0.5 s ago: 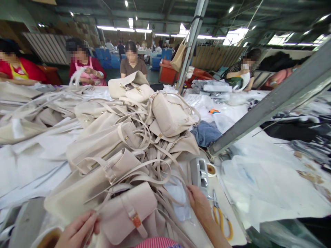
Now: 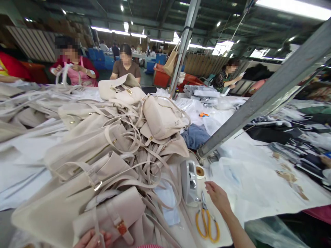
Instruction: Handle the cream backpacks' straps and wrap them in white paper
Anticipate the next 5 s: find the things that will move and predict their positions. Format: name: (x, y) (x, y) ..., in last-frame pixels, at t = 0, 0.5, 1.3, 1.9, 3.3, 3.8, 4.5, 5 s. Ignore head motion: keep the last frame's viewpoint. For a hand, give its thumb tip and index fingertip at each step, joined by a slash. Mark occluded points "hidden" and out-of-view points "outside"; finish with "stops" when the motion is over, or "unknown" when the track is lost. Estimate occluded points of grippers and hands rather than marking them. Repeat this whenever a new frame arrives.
cream backpack with orange buckle tab: (114, 224) (116, 222) (114, 230) (111, 232) outside outside outside (104, 245)
white wrapping paper sheet: (167, 203) (167, 203) (167, 203) (169, 204) (125, 239) outside outside outside
right hand: (208, 183)/(205, 185) (199, 175)/(198, 176) (171, 195)/(172, 197) (175, 195)/(176, 201) (136, 234)/(142, 232) (122, 237)/(117, 242) (99, 242)/(101, 238) outside/(101, 233)

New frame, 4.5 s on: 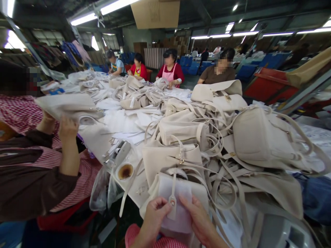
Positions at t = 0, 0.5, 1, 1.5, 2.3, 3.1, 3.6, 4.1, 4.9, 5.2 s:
cream backpack with orange buckle tab: (177, 200) (178, 199) (179, 198) (179, 199) (179, 200) (175, 196) (174, 193) (171, 194) stops
white wrapping paper sheet: (175, 204) (173, 202) (179, 205) (183, 206) (184, 206) (194, 203) (194, 201) (198, 203) (199, 208) (197, 207)
left hand: (174, 203)/(168, 211) (160, 196)/(162, 196) (178, 195)/(179, 192) (183, 192)/(183, 194) (185, 194)/(184, 193) (190, 193)/(188, 188) (190, 191)/(186, 189) (189, 188)/(185, 189) (187, 189)/(186, 189) (190, 207)/(190, 196)
right hand: (179, 194)/(175, 193) (174, 197)/(175, 191) (180, 196)/(181, 186) (183, 194)/(180, 187) (185, 215)/(180, 205) unknown

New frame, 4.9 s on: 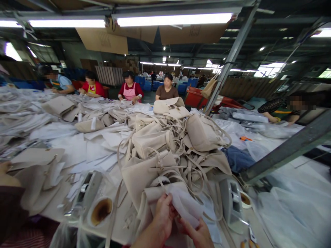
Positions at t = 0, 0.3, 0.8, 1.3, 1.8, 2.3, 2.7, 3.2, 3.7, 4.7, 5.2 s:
cream backpack with orange buckle tab: (164, 205) (164, 206) (165, 205) (166, 207) (167, 211) (166, 211) (167, 211) (169, 212) (168, 211) (170, 207) (171, 205)
white wrapping paper sheet: (186, 205) (185, 204) (186, 207) (180, 212) (173, 217) (168, 220) (170, 224) (165, 219) (165, 222) (166, 217) (167, 215)
left hand: (174, 192)/(173, 194) (181, 206)/(178, 197) (175, 191)/(172, 195) (173, 195)/(171, 191) (170, 200)/(170, 203) unknown
right hand: (182, 219)/(183, 212) (183, 209)/(182, 212) (185, 214)/(183, 227) unknown

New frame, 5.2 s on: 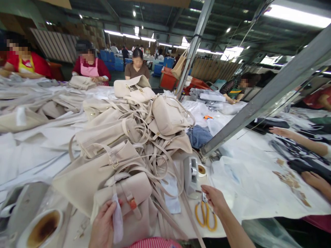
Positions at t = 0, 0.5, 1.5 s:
cream backpack with orange buckle tab: (124, 205) (119, 214) (116, 217)
white wrapping paper sheet: (117, 219) (110, 215) (105, 243)
small piece of clear tape: hidden (144, 206) (109, 211)
left hand: (116, 203)/(114, 202) (113, 208)/(116, 209) (107, 211)/(107, 219)

